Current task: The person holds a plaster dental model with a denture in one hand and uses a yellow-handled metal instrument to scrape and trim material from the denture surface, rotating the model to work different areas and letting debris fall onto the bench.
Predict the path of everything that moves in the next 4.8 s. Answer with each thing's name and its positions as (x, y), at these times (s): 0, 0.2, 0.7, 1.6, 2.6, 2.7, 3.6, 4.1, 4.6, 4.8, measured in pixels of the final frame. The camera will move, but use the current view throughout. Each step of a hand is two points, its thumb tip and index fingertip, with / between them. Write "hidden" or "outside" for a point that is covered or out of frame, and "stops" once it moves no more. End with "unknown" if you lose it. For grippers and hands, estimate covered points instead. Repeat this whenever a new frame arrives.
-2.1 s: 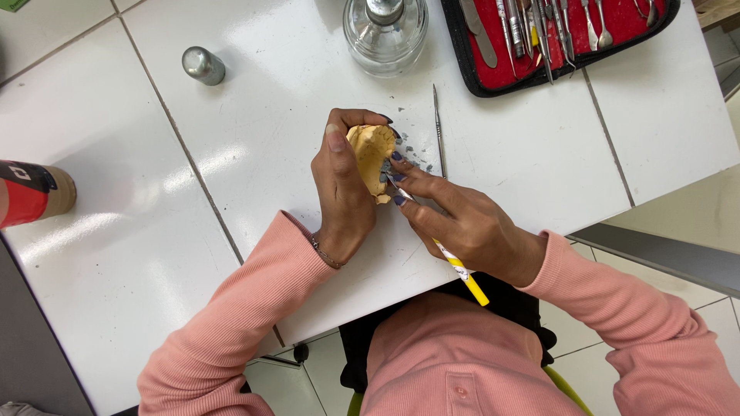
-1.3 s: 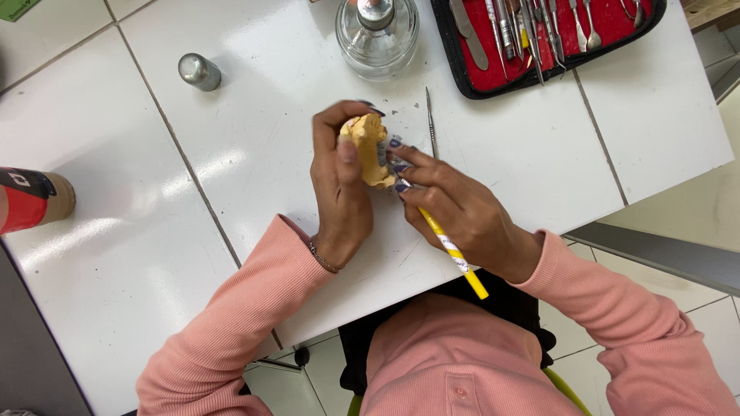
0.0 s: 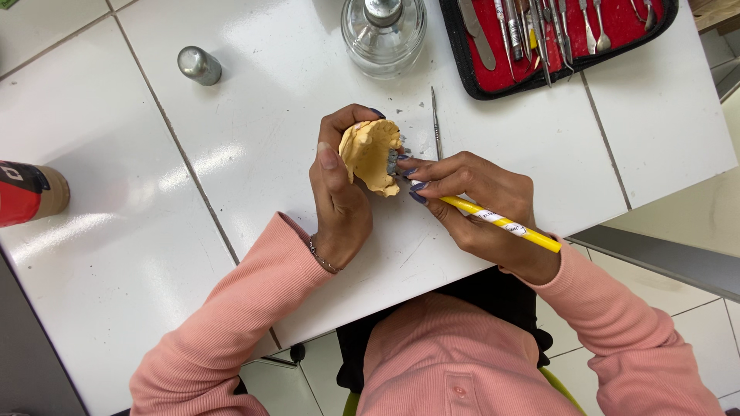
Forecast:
yellow plaster dental model: (371, 155) (371, 157) (368, 156) (381, 148) (365, 180) (363, 181) (361, 177) (363, 166) stops
yellow-handled scalpel: (478, 213) (477, 216) (460, 234) (480, 208) (488, 207) (487, 203) (478, 178) (481, 169) (481, 182) (476, 180)
left hand: (318, 149)/(369, 121) (317, 145)/(372, 125) (311, 138)/(368, 125) (363, 161)/(370, 120) (298, 159)/(370, 147) (296, 161)/(366, 147) (297, 159)/(366, 146) (297, 149)/(366, 136) stops
right hand: (421, 195)/(426, 193) (424, 199)/(428, 197) (421, 201)/(423, 202) (425, 182)/(433, 180) (426, 204)/(443, 199) (425, 203)/(442, 200) (426, 188)/(441, 187) (426, 177)/(442, 174) (427, 190)/(438, 188) (425, 190)/(436, 188)

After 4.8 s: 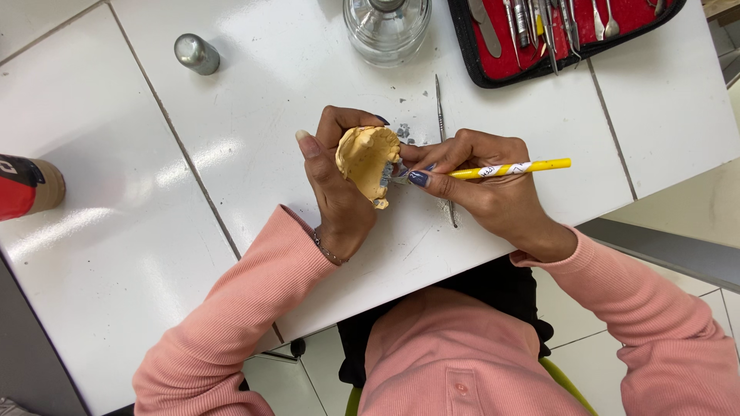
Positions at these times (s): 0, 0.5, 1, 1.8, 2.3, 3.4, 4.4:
yellow plaster dental model: (368, 163) (364, 156) (388, 145) (395, 149) (392, 148) (378, 162) (386, 160)
yellow-handled scalpel: (481, 171) (480, 169) (493, 179) (496, 189) (511, 180) (523, 165) (497, 207)
left hand: (300, 140)/(373, 131) (298, 137)/(369, 127) (366, 171)/(391, 113) (373, 183)/(398, 115) (369, 180)/(397, 114) (340, 148)/(384, 123) (375, 156)/(388, 124)
right hand: (429, 181)/(441, 179) (427, 176)/(439, 174) (434, 168)/(450, 163) (432, 180)/(450, 174) (443, 166)/(458, 157) (450, 181)/(462, 160) (431, 190)/(446, 185)

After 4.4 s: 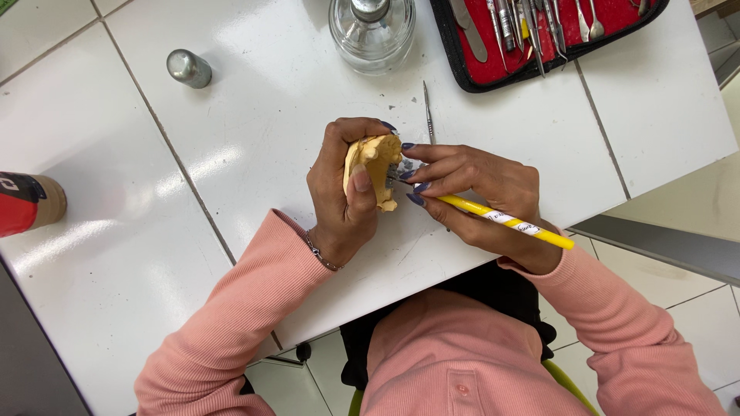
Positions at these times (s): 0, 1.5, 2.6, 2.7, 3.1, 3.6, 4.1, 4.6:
yellow-handled scalpel: (483, 211) (498, 200) (449, 242) (445, 248) (469, 223) stops
left hand: (361, 166)/(376, 132) (346, 160)/(376, 140) (332, 155)/(365, 137) (332, 155)/(364, 134) (343, 161)/(368, 135) (356, 161)/(373, 139) (372, 160)/(379, 140) (357, 151)/(374, 140)
right hand: (419, 196)/(432, 191) (427, 196)/(438, 189) (396, 201)/(404, 207) (394, 202)/(402, 208) (414, 195)/(423, 199) (421, 191)/(430, 195) (421, 192)/(430, 196) (413, 195)/(420, 196)

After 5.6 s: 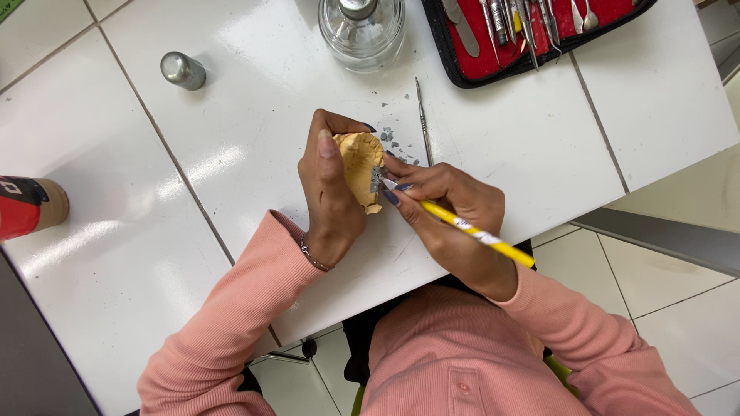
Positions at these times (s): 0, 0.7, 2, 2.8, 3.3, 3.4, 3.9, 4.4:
yellow plaster dental model: (360, 168) (360, 172) (362, 171) (360, 175) (339, 170) (339, 171) (343, 175) (354, 179)
left hand: (319, 138)/(357, 140) (343, 158)/(361, 142) (362, 184)/(367, 140) (334, 174)/(361, 142) (294, 171)/(339, 135) (295, 170)/(341, 134) (296, 166)/(345, 140) (319, 175)/(363, 147)
right hand: (397, 196)/(406, 195) (397, 200)/(409, 200) (402, 196)/(414, 191) (396, 202)/(409, 198) (398, 207)/(403, 198) (401, 204)/(405, 197) (401, 208)/(408, 201) (422, 221)/(424, 208)

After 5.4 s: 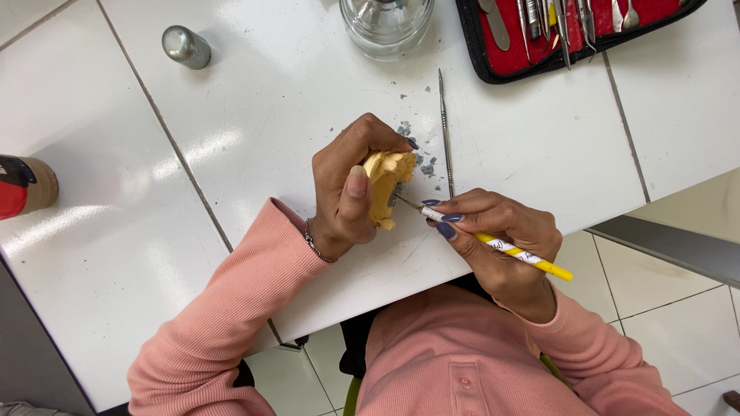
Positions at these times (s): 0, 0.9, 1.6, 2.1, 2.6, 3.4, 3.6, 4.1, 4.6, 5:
yellow plaster dental model: (386, 183) (380, 176) (385, 184) (382, 178) (386, 172) (389, 172) (390, 173) (397, 177) (395, 177) (392, 168)
yellow-handled scalpel: (484, 238) (484, 223) (483, 231) (479, 239) (476, 248) (485, 238) (488, 236) (487, 237) (477, 239) (487, 238)
left hand: (359, 168)/(400, 153) (352, 166)/(383, 143) (358, 176)/(387, 150) (342, 150)/(386, 140) (343, 138)/(388, 138) (365, 153)/(392, 136) (372, 160)/(394, 136) (395, 172)/(403, 143) (382, 154)/(398, 142) (366, 154)/(394, 133)
right hand: (449, 228)/(463, 227) (448, 215)/(458, 211) (447, 224)/(459, 224) (444, 226)/(456, 228) (440, 228)/(451, 231) (448, 221)/(462, 216) (451, 219)/(462, 210) (451, 221)/(461, 212) (443, 223)/(453, 221) (448, 220)/(460, 214)

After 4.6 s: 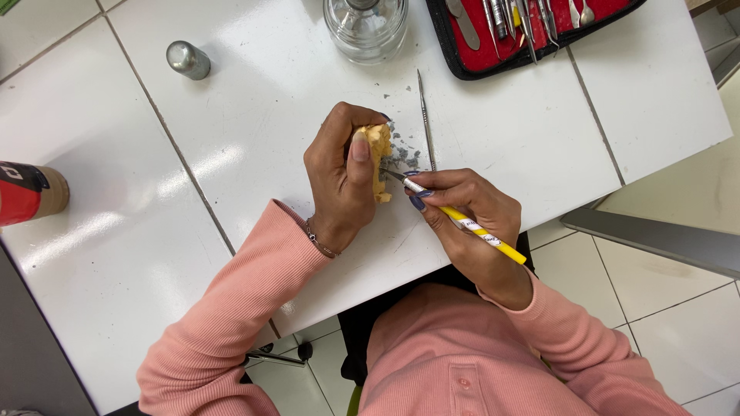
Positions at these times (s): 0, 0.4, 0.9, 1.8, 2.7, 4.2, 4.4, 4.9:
yellow plaster dental model: (375, 158) (372, 150) (376, 129) (367, 146) (389, 164) stops
yellow-handled scalpel: (456, 216) (463, 213) (457, 179) (483, 187) (483, 221) (488, 220) (489, 220) (486, 237)
left hand: (359, 133)/(377, 129) (344, 133)/(374, 122) (397, 148)/(379, 98) (313, 140)/(361, 112) (379, 99)/(415, 136) (382, 104)/(403, 128) (379, 104)/(402, 130) (376, 108)/(402, 131)
right hand: (424, 204)/(431, 199) (427, 199)/(438, 192) (425, 162)/(425, 144) (443, 180)/(445, 162) (433, 208)/(442, 198) (438, 199)/(445, 191) (437, 199)/(445, 191) (429, 199)/(438, 203)

